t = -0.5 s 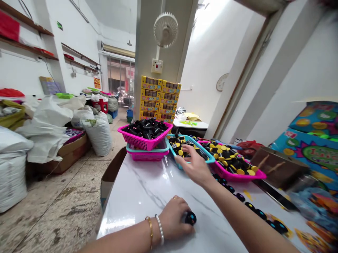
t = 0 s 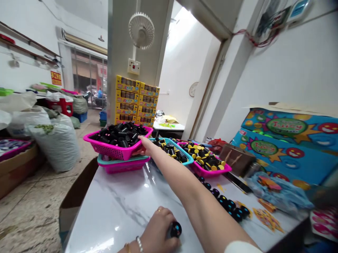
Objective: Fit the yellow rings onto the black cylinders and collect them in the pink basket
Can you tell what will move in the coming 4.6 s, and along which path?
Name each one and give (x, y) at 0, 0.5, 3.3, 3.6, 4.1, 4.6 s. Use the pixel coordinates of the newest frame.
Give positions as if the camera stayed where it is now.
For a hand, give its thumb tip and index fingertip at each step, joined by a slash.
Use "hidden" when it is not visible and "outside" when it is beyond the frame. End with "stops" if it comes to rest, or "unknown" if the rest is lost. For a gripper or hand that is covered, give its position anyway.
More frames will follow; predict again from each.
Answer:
pink basket of black cylinders: (119, 141) (141, 129) (188, 141) (184, 140) (176, 142) (175, 141)
left hand: (177, 247)/(179, 230) (179, 249)/(179, 230) (153, 183)/(153, 179) (156, 210)/(160, 212) (158, 211)/(160, 213) (160, 214)/(161, 218)
right hand: (138, 136)/(135, 142) (157, 130)/(153, 133) (179, 141)/(183, 139) (179, 140)/(180, 141) (179, 141)/(179, 144) (191, 181)/(191, 179)

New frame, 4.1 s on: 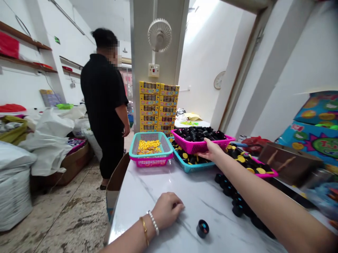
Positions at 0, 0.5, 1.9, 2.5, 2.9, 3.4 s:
black cylinder with blue dot: (203, 228) (203, 228) (203, 228) (200, 234) stops
yellow ring: hidden hidden (156, 139) (206, 232) (205, 227) (204, 231)
left hand: (184, 205)/(186, 208) (186, 209)/(188, 213) (189, 222)/(190, 208) (211, 247)/(208, 232) (211, 244)/(207, 238) (211, 238)/(208, 232)
right hand: (204, 139)/(204, 143) (220, 182)/(220, 180) (160, 143)/(159, 142) (207, 226)/(207, 225) (203, 223)/(206, 223) (205, 224)/(210, 227)

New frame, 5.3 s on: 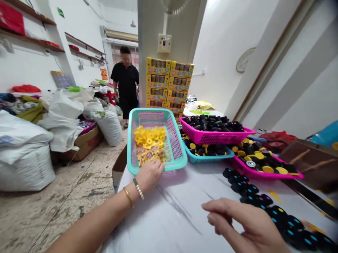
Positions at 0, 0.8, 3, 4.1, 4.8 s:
teal basket with small packets: (155, 141) (157, 162) (157, 177) (151, 192) (154, 189)
pink basket of yellow rings: (158, 160) (157, 180) (149, 218) (153, 209) (157, 215)
left hand: (160, 170)/(160, 171) (159, 195)/(160, 198) outside/(100, 237) outside/(128, 233) outside/(131, 233)

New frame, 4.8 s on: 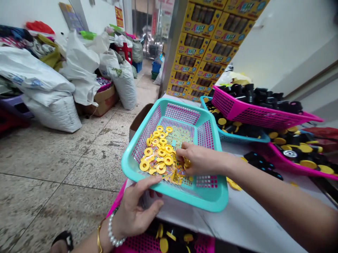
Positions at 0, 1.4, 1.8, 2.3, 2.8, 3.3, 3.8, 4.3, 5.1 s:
teal basket with small packets: (177, 151) (171, 141) (165, 155) (168, 165) (166, 166) (166, 164) (170, 160) (172, 165) (175, 169)
pink basket of yellow rings: (182, 172) (179, 161) (178, 177) (182, 198) (174, 193) (171, 186) (176, 182) (176, 191) (183, 199)
handful of yellow rings: (186, 162) (177, 154) (240, 156) hidden hidden hidden hidden hidden hidden
left hand: (156, 199)/(157, 179) (150, 156)/(129, 139) (127, 160)/(98, 138) (132, 178)/(94, 149) (129, 172)/(96, 147) (129, 170)/(99, 147) (131, 164)/(108, 145) (131, 157)/(109, 132) (130, 166)/(107, 140)
right hand: (188, 171)/(181, 162) (184, 155)/(181, 154) (232, 159)/(241, 162) (165, 164)/(155, 149) (162, 147)/(159, 144) (164, 146)/(158, 138) (177, 151)/(175, 149) (171, 157)/(168, 152) (161, 152)/(157, 146)

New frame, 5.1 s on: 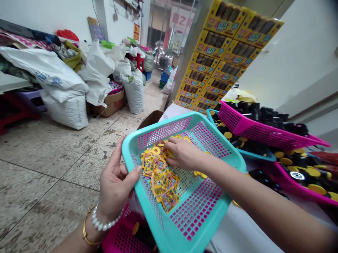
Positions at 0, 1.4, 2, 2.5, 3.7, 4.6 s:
teal basket with small packets: (182, 176) (178, 180) (186, 181) (180, 180) (177, 183) (178, 173)
pink basket of yellow rings: (193, 204) (192, 209) (196, 212) (192, 209) (196, 219) (185, 208)
handful of yellow rings: hidden hidden hidden hidden (194, 165) (221, 150)
left hand: (143, 167)/(122, 140) (142, 171)/(119, 146) (148, 179)/(121, 148) (142, 173)/(119, 147) (144, 160)/(118, 134) (152, 154)/(145, 145)

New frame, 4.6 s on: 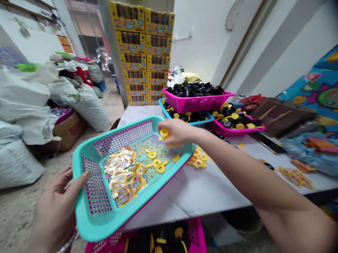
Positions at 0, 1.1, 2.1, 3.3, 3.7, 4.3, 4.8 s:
teal basket with small packets: (135, 172) (119, 173) (120, 172) hidden (132, 111) (133, 109) (135, 106)
pink basket of yellow rings: (148, 200) (133, 197) (137, 194) (148, 161) (146, 161) (145, 167) (146, 183)
handful of yellow rings: (157, 163) (151, 162) (180, 135) hidden hidden hidden hidden
left hand: (92, 171)/(87, 165) (80, 174)/(66, 162) (76, 174)/(65, 157) unknown
right hand: (168, 139)/(163, 133) (154, 168)/(147, 164) (181, 137)/(185, 137) (194, 143)/(190, 139) (194, 144)/(190, 139) (194, 144)/(192, 136) (193, 151)/(190, 134)

